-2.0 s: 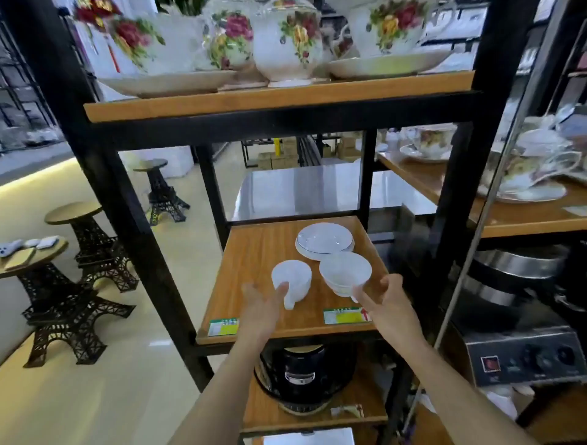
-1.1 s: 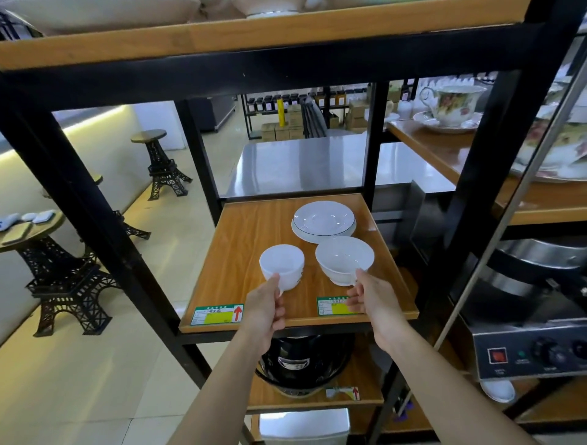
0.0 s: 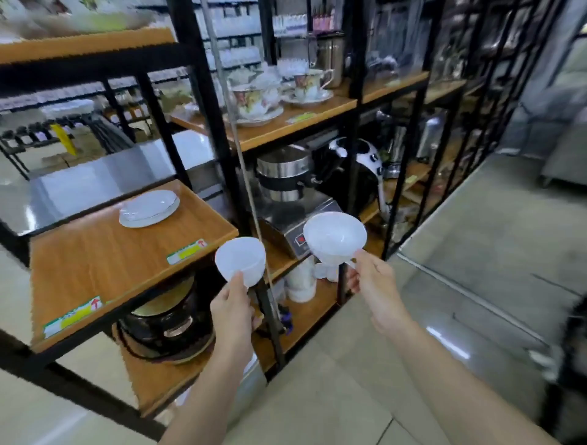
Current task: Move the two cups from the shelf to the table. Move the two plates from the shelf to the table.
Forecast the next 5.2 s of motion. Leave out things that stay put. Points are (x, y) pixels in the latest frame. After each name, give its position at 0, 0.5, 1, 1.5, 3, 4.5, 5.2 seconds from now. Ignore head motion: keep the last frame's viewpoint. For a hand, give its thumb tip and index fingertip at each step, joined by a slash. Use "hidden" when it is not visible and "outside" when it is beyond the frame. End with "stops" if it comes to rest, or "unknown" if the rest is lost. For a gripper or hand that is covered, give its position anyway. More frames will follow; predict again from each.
small white cup: (240, 261) (518, 227) outside outside outside stops
wide white cup: (335, 237) outside outside outside outside stops
left hand: (238, 271)/(247, 291) (508, 238)/(515, 263) outside outside outside (264, 251)/(226, 244) (130, 224)/(106, 222)
right hand: (358, 251)/(345, 264) outside outside outside outside (292, 245)/(291, 203) (162, 211)/(179, 188)

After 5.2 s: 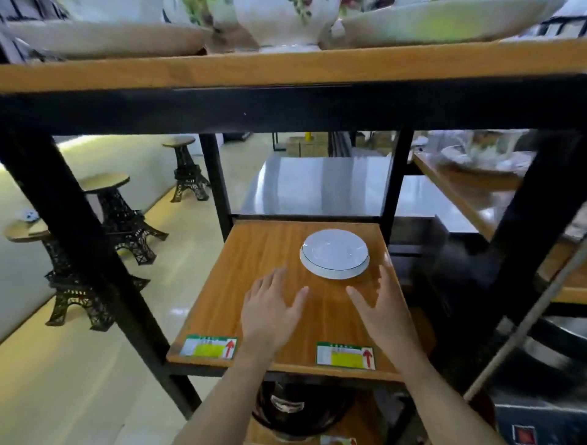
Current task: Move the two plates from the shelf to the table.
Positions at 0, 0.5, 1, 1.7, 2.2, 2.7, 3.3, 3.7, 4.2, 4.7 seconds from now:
white saucer with dark rim: (335, 250) (335, 250) (333, 254) (326, 280) (352, 404) outside hidden hidden hidden hidden
plain white saucer: (335, 260) (335, 260) (332, 263) (323, 291) (349, 430) hidden hidden hidden hidden hidden
left hand: (305, 283)/(286, 260) (303, 249)/(288, 250) (307, 244)/(305, 255) (295, 281)/(293, 274) (303, 398)/(299, 389) outside unknown
right hand: (346, 284)/(381, 258) (356, 251)/(374, 256) (352, 266)/(360, 263) (347, 288)/(359, 284) (395, 418)/(407, 405) unknown

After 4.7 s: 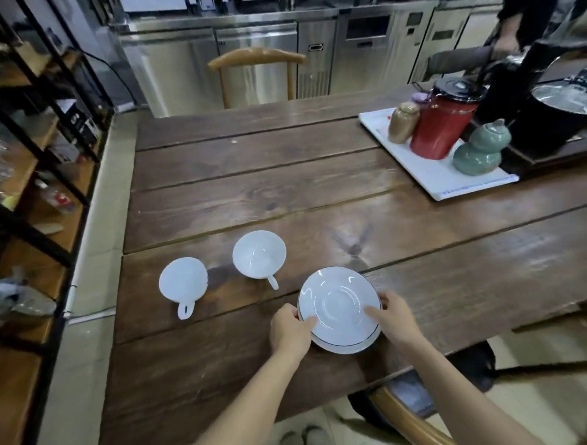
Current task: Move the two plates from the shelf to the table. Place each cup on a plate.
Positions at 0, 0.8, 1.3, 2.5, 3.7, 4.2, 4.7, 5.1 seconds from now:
small white cup: (183, 281) (183, 281) (183, 281) (183, 281) (184, 286) (220, 329) (225, 339) (224, 343)
white saucer with dark rim: (339, 306) (337, 302) (281, 324) (227, 351) stops
left hand: (315, 315)/(305, 322) (304, 303)/(294, 309) (241, 336)/(236, 350) (160, 334)/(156, 346) (150, 261)/(160, 284) (192, 303)/(194, 327) (198, 311)/(197, 335) (198, 314)/(199, 334)
right hand: (365, 311)/(367, 302) (364, 295)/(374, 296) (309, 309)/(320, 306) (255, 297)/(269, 297) (186, 312)/(194, 269) (227, 359)/(228, 313) (237, 368)/(231, 317) (237, 371)/(229, 316)

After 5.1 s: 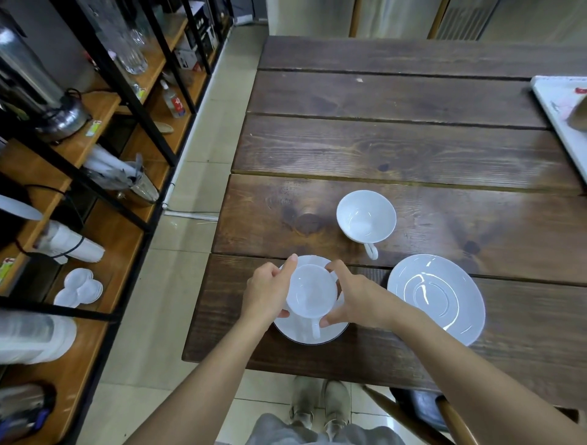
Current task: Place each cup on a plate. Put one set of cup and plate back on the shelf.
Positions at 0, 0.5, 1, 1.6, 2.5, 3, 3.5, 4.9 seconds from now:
wide white cup: (366, 217) (366, 217) (378, 213) (444, 276) (446, 294) (443, 293) (457, 258) hidden
plain white saucer: (437, 299) (437, 299) (437, 299) (437, 299) (437, 299) (439, 308) (454, 282) hidden
left hand: (292, 256)/(286, 273) (343, 198)/(334, 205) (361, 198)/(356, 200) (419, 245)/(418, 257) (418, 262)/(414, 278) (424, 295)/(405, 285) (432, 259)/(411, 257) unknown
right hand: (317, 323)/(319, 268) (370, 215)/(389, 204) (387, 207)/(390, 209) (466, 255)/(460, 274) (472, 277)/(474, 300) (469, 296)/(462, 302) (492, 257)/(488, 262) unknown

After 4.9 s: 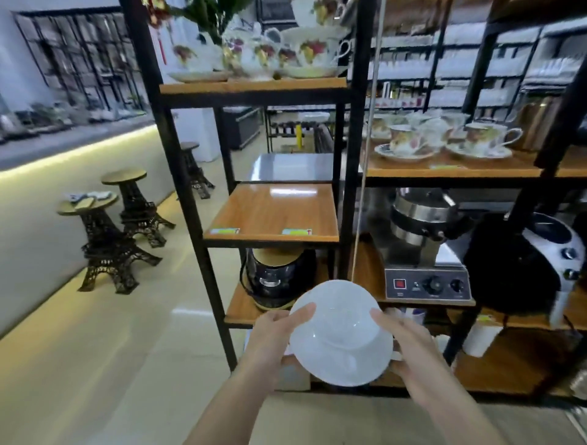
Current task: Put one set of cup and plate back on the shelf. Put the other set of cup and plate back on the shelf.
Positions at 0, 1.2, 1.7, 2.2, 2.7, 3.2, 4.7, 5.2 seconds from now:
wide white cup: (341, 317) (256, 193) stops
plain white saucer: (341, 340) (258, 204) stops
left hand: (314, 301)/(308, 312) (244, 187)/(240, 196) (242, 189)/(238, 198) (241, 187)/(241, 198) (267, 198)/(259, 192) (378, 263)/(371, 245) unknown
right hand: (368, 311)/(371, 318) (267, 190)/(271, 199) (265, 192)/(269, 200) (269, 185)/(285, 192) (277, 207)/(296, 185) (392, 270)/(425, 249) unknown

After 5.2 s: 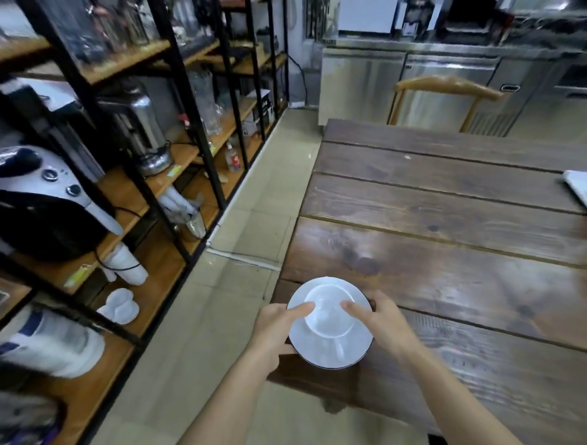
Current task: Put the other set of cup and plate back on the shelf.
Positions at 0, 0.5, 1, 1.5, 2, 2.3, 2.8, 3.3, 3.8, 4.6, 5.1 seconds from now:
small white cup: (328, 311) outside hidden hidden hidden hidden hidden hidden hidden hidden hidden
white saucer with dark rim: (330, 326) outside hidden hidden hidden hidden outside hidden hidden hidden hidden
left hand: (317, 308)/(308, 312) outside/(12, 411) unknown
right hand: (341, 300)/(352, 299) (50, 368)/(72, 372) outside unknown

